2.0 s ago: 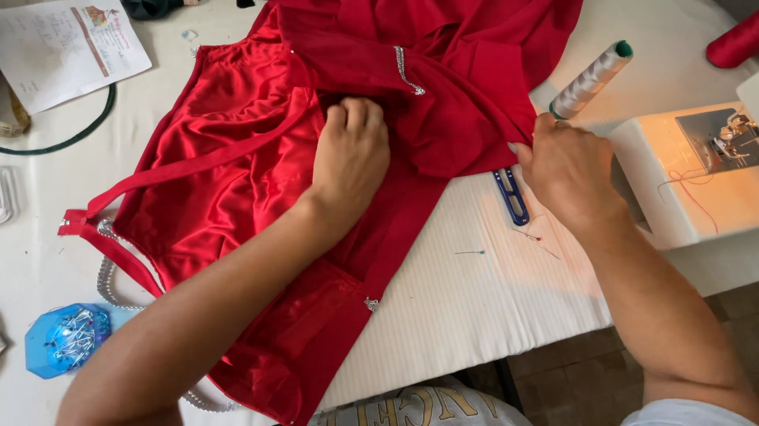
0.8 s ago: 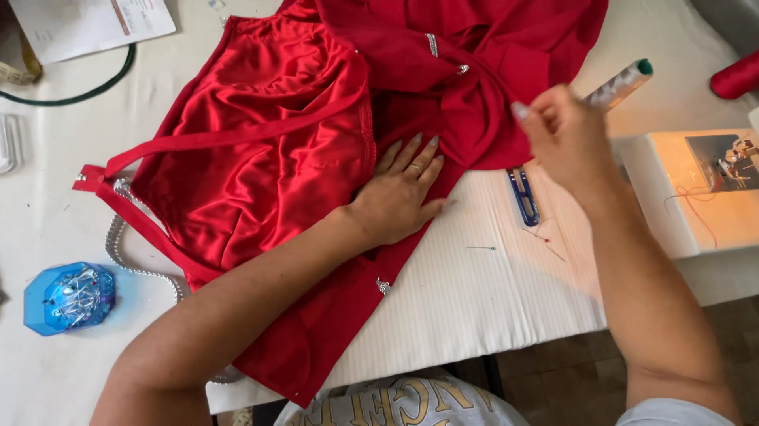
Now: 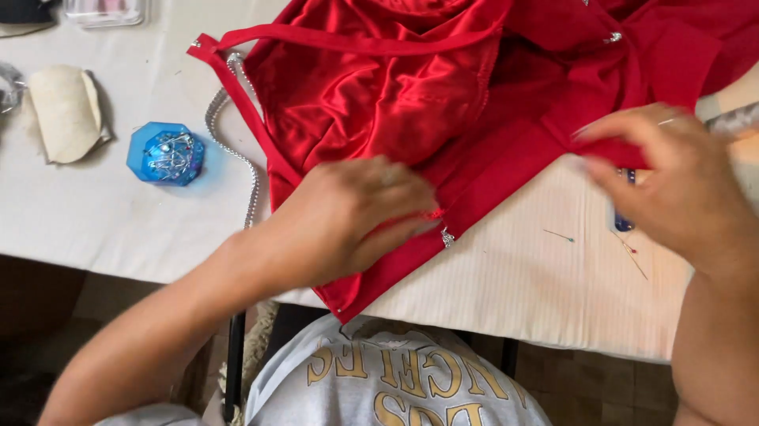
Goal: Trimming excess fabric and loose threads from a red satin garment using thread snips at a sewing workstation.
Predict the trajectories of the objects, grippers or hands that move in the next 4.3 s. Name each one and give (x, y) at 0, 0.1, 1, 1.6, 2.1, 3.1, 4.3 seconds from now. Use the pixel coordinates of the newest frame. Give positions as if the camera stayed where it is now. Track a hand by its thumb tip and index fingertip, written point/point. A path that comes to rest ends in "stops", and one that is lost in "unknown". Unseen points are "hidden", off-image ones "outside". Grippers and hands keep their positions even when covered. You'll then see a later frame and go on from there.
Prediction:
red satin garment: (474, 95) (474, 95) (478, 107) (479, 105) (475, 110) (468, 113) (468, 117)
blue thread snips: (624, 201) (624, 201) (624, 201) (624, 201) (624, 201) (663, 227) (445, 272)
left hand: (432, 224)/(430, 211) (386, 339)/(375, 286) (361, 316)/(362, 305) (360, 310)/(384, 295) (429, 256)/(408, 214) (428, 238)/(447, 223) (431, 235)/(435, 243)
right hand: (581, 164)/(588, 135) (504, 232)/(489, 203) (434, 208)/(444, 206) (434, 213)/(436, 195) (477, 201)/(465, 190) (677, 232)/(687, 234) (434, 288)/(442, 286)

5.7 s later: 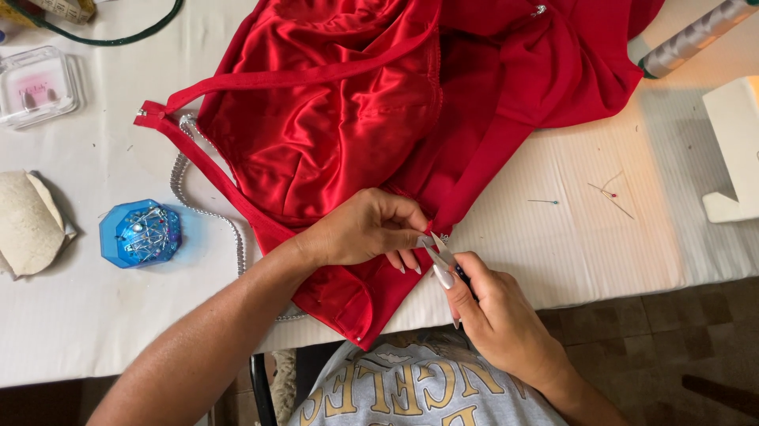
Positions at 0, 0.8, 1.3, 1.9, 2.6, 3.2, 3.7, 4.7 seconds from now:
blue thread snips: (448, 264) (452, 260) (456, 260) (452, 261) (453, 260) (455, 261) (454, 269) (479, 194)
right hand: (447, 278)/(442, 278) (451, 273)/(444, 288) (454, 270)/(453, 295) (452, 277)/(450, 297) (453, 273)/(445, 296) (456, 269)/(450, 298) (454, 279)/(465, 308) (451, 211)/(462, 211)

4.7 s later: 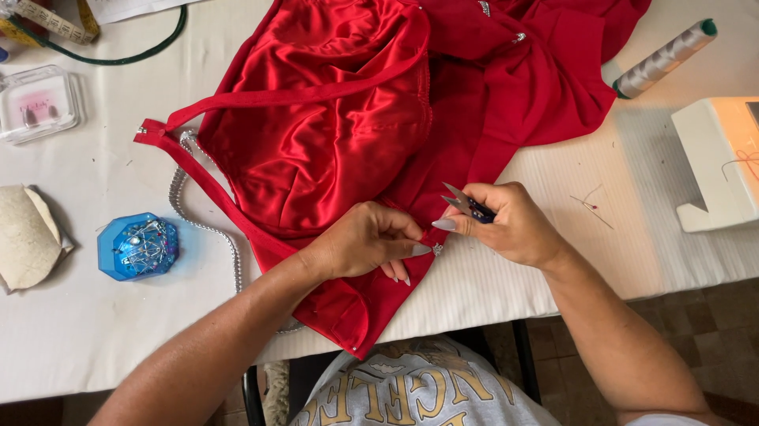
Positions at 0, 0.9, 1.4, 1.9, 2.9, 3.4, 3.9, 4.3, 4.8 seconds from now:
blue thread snips: (470, 206) (441, 266) (439, 265) (441, 265) (462, 265) (466, 205) (495, 200) (456, 272) (447, 270)
right hand: (444, 222)/(454, 222) (442, 281)/(445, 291) (442, 278)/(447, 293) (437, 277)/(440, 285) (451, 279)/(458, 288) (442, 230)/(443, 229) (469, 223)/(463, 201) (452, 282)/(458, 297) (442, 280)/(455, 295)

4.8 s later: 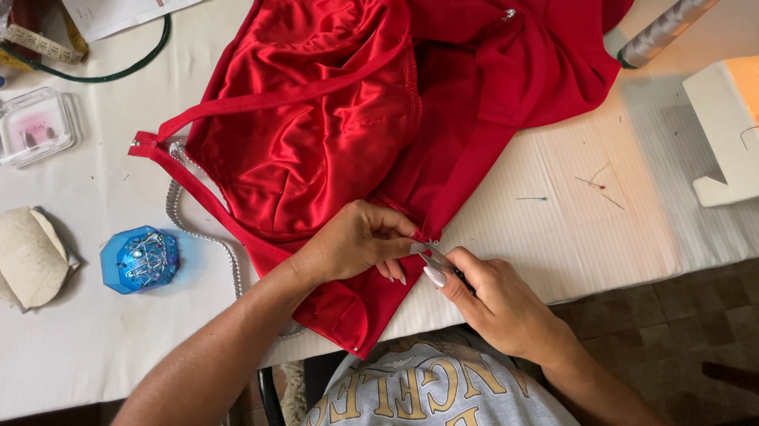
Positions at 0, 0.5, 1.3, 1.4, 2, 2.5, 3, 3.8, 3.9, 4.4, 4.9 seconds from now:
blue thread snips: (444, 265) (441, 263) (441, 264) (441, 268) (438, 260) (444, 268) (441, 264) (440, 261) (440, 261) (439, 261) (451, 195)
right hand: (438, 276)/(453, 290) (436, 273)/(457, 290) (441, 271)/(456, 300) (440, 277)/(461, 303) (437, 263)/(447, 292) (442, 279)/(464, 305) (439, 272)/(459, 298) (438, 269)/(454, 298) (438, 269)/(452, 297) (441, 267)/(452, 296) (426, 224)/(419, 199)

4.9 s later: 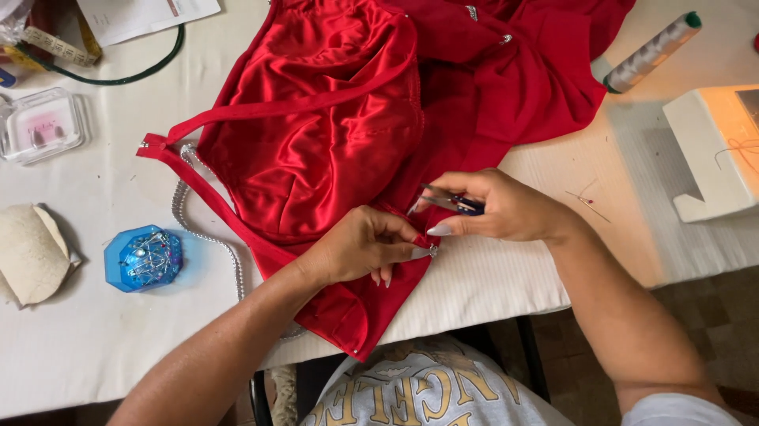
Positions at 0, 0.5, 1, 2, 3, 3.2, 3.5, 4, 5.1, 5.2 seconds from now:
blue thread snips: (453, 201) (451, 205) (458, 200) (461, 200) (460, 264) (452, 262) (452, 260) (454, 264) (461, 203) (460, 201)
right hand: (429, 228)/(422, 204) (428, 233)/(440, 233) (436, 222)/(440, 219) (438, 218)/(458, 219) (468, 259)/(450, 286) (464, 256)/(455, 294) (464, 255)/(456, 293) (459, 261)/(454, 293) (437, 224)/(449, 217) (435, 222)/(447, 214)

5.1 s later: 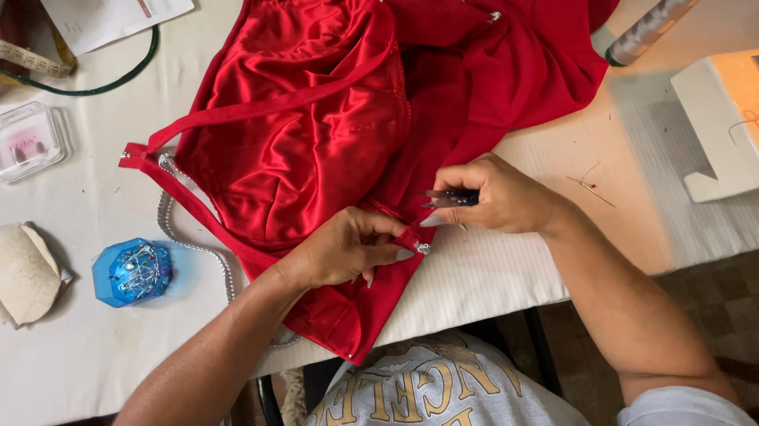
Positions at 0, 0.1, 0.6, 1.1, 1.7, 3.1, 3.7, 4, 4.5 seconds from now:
blue thread snips: (453, 198) (452, 196) (464, 252) (452, 265) (445, 264) (453, 191) (464, 176) (564, 181) (534, 191)
left hand: (404, 257)/(417, 248) (405, 256)/(417, 249) (403, 258)/(415, 251) (405, 257)/(417, 250) (403, 257)/(416, 253) (403, 258)/(413, 253) (397, 257)/(409, 248) (403, 259)/(400, 253) (407, 282)/(372, 278)
right hand: (428, 220)/(441, 212) (427, 218)/(439, 210) (471, 249)/(450, 283) (455, 261)/(449, 294) (447, 266)/(448, 294) (428, 231)/(436, 221) (430, 216)/(433, 183) (536, 202)/(553, 180) (485, 229)/(473, 195)

